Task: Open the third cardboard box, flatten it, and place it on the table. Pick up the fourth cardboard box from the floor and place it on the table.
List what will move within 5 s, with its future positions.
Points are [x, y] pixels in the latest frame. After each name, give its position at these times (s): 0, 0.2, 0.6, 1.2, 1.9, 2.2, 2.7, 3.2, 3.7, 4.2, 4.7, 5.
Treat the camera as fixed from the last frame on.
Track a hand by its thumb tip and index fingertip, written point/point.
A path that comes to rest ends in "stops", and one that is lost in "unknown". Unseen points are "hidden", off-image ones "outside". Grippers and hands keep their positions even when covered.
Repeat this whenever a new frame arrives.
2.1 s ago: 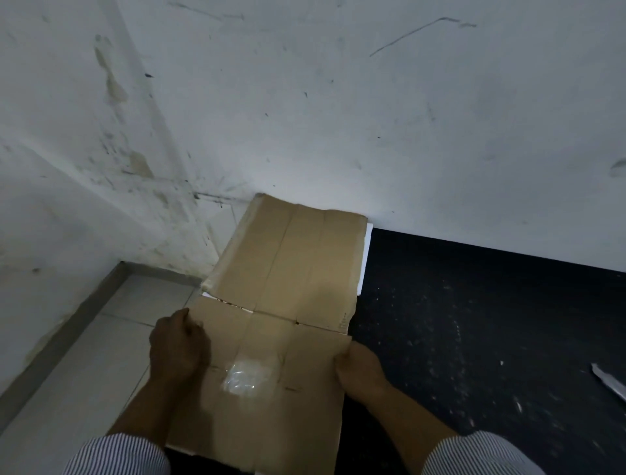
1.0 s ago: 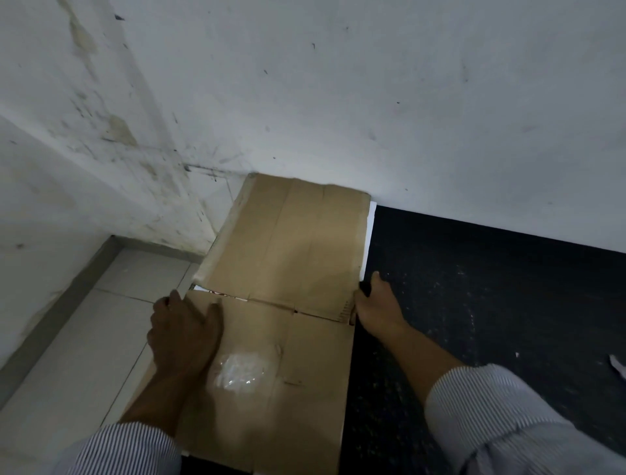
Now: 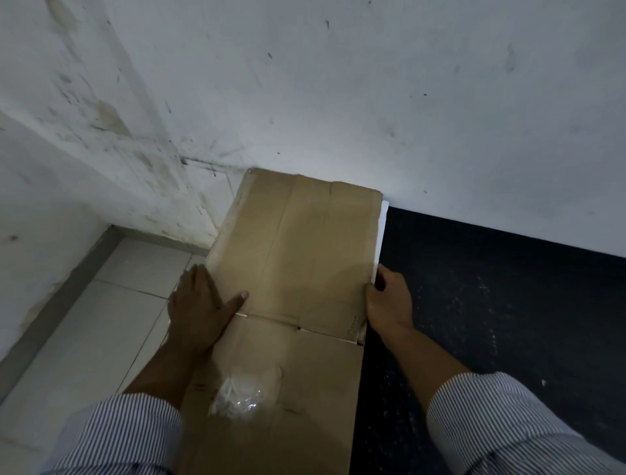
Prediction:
flattened brown cardboard box: [278, 324] [278, 324] [264, 312] stops
left hand: [244, 294]/[201, 269] [245, 293]/[204, 271] [286, 367]/[255, 324] [437, 397]/[411, 379] outside outside outside outside outside outside outside outside
right hand: [367, 282]/[358, 271] [364, 289]/[366, 270] [342, 373]/[358, 328] [575, 426]/[566, 393] outside outside outside outside outside outside outside outside

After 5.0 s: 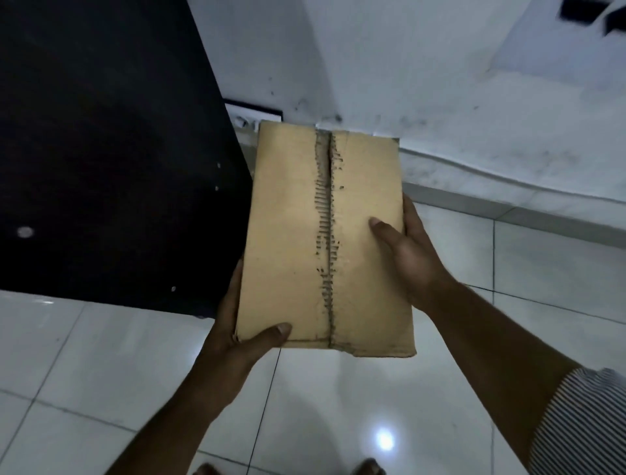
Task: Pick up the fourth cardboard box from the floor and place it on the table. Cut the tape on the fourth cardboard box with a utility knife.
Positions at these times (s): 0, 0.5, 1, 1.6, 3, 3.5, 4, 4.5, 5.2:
small taped cardboard box: [328, 241] hidden hidden hidden outside hidden hidden hidden outside

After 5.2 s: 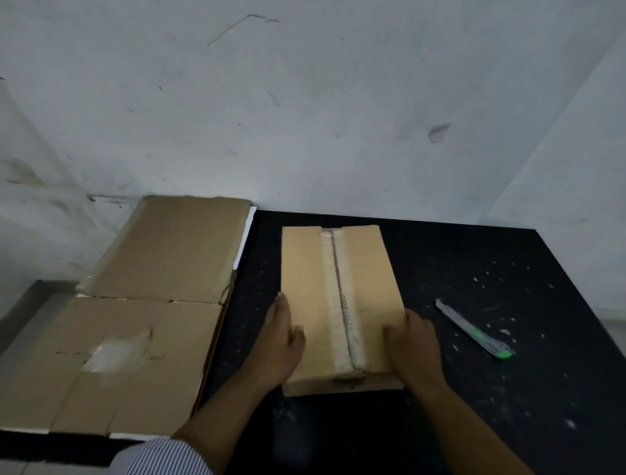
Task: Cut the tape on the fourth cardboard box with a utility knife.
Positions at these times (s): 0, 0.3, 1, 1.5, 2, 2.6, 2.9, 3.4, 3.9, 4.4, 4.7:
small taped cardboard box: [339, 304] [346, 303] [353, 301] [343, 303] [337, 302] [340, 304] [340, 307] [337, 302] [339, 286] [344, 267] [344, 269]
gray and green utility knife: [475, 332] [475, 332] [466, 296] [370, 267] [342, 238] [332, 240] [334, 253] [338, 278] [342, 287] [355, 311] [363, 329]
left hand: [301, 323]/[286, 288] [354, 324]/[333, 286] [364, 320]/[338, 285] [334, 263]/[324, 241] [323, 232]/[325, 227] [323, 226]/[324, 230] [323, 227]/[323, 231] [330, 259]/[320, 238] [339, 359]/[324, 278] [344, 326]/[348, 267] [342, 333]/[355, 299]
right hand: [390, 326]/[395, 316] [429, 324]/[430, 324] [461, 302]/[458, 277] [368, 282]/[372, 256] [328, 245]/[344, 232] [327, 262]/[340, 225] [336, 283]/[342, 245] [343, 293]/[341, 269] [358, 294]/[357, 296] [370, 338]/[366, 314] [371, 362]/[372, 308]

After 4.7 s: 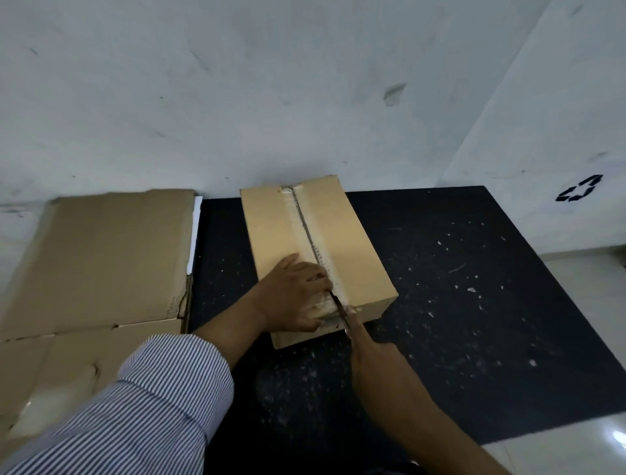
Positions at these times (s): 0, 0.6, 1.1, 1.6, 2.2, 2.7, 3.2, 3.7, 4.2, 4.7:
small taped cardboard box: [314, 257] [301, 257] [301, 256] [302, 253] [299, 254] [300, 255] [301, 255] [303, 257] [328, 283] [296, 297]
gray and green utility knife: [346, 322] [358, 329] [350, 334] [345, 337] [375, 304] [392, 325] [384, 309] [396, 308] [422, 268] [370, 320]
left hand: [322, 326]/[330, 286] [321, 303]/[325, 281] [320, 299]/[324, 284] [327, 293]/[331, 276] [329, 291]/[334, 255] [322, 273]/[344, 256] [325, 273]/[345, 256] [334, 271]/[349, 257] [344, 317]/[362, 311] [320, 278]/[312, 278]
right hand: [358, 354]/[351, 298] [367, 338]/[356, 302] [353, 346]/[349, 313] [346, 350]/[347, 315] [380, 314]/[379, 282] [396, 329]/[385, 302] [413, 349]/[396, 309] [419, 312]/[402, 278] [406, 275]/[415, 287] [351, 319]/[352, 328]

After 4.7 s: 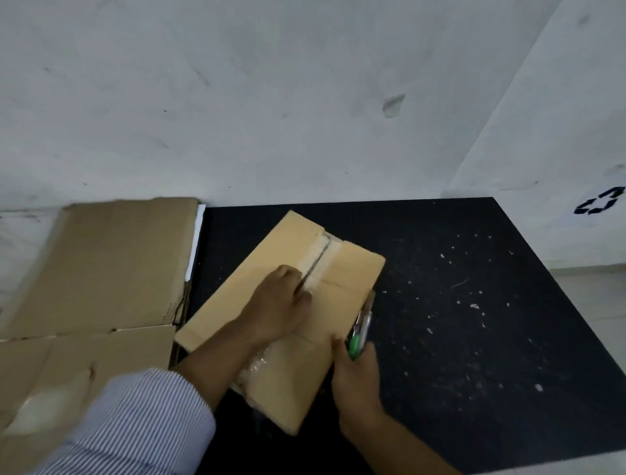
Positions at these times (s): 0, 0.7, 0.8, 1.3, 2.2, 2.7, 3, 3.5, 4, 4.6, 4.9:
small taped cardboard box: [287, 309] [299, 282] [307, 281] [313, 280] [327, 277] [327, 278] [330, 277] [319, 281] [314, 281] [314, 282] [318, 284]
gray and green utility knife: [360, 335] [390, 308] [375, 329] [384, 272] [403, 313] [408, 324] [403, 323] [428, 330] [433, 320] [421, 289] [446, 273]
left hand: [310, 290]/[304, 289] [339, 345]/[339, 283] [358, 341]/[342, 285] [372, 330]/[350, 286] [372, 308]/[367, 294] [371, 306]/[366, 290] [377, 296]/[366, 283] [362, 294]/[357, 264] [343, 282]/[346, 258] [346, 278]/[349, 255] [361, 283]/[349, 265]
right hand: [341, 332]/[342, 342] [381, 324]/[386, 336] [370, 341]/[371, 349] [386, 283]/[372, 278] [410, 314]/[411, 333] [412, 324]/[419, 348] [405, 320]/[407, 347] [427, 317]/[428, 345] [435, 307]/[436, 332] [429, 286]/[411, 261] [455, 277]/[446, 255]

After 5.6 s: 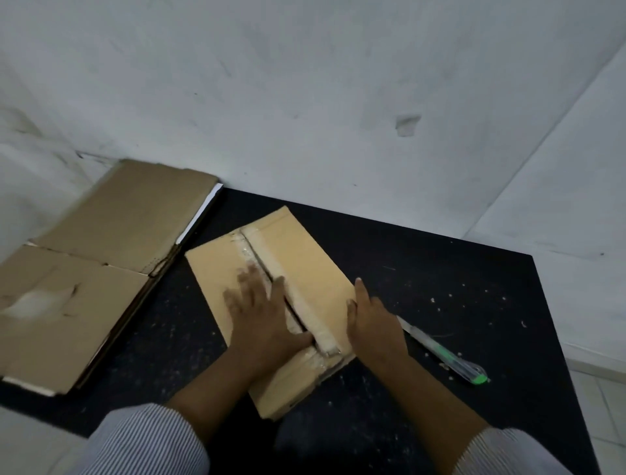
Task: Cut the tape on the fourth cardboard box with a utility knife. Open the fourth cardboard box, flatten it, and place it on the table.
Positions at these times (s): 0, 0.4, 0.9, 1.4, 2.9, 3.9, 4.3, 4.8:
small taped cardboard box: [279, 304] [270, 298] [236, 281] [233, 276] [232, 288] [243, 312] [251, 312] [260, 294]
left hand: [314, 332]/[281, 273] [280, 325]/[232, 253] [179, 255]/[190, 219] [194, 281]/[181, 255] [186, 246]/[198, 285] [221, 287]/[209, 244] stops
right hand: [350, 302]/[360, 275] [326, 340]/[348, 311] [269, 319]/[294, 277] [238, 298]/[274, 265] [283, 270]/[265, 297] [203, 360]/[220, 363] [273, 282]/[272, 269] [305, 207]/[311, 187]

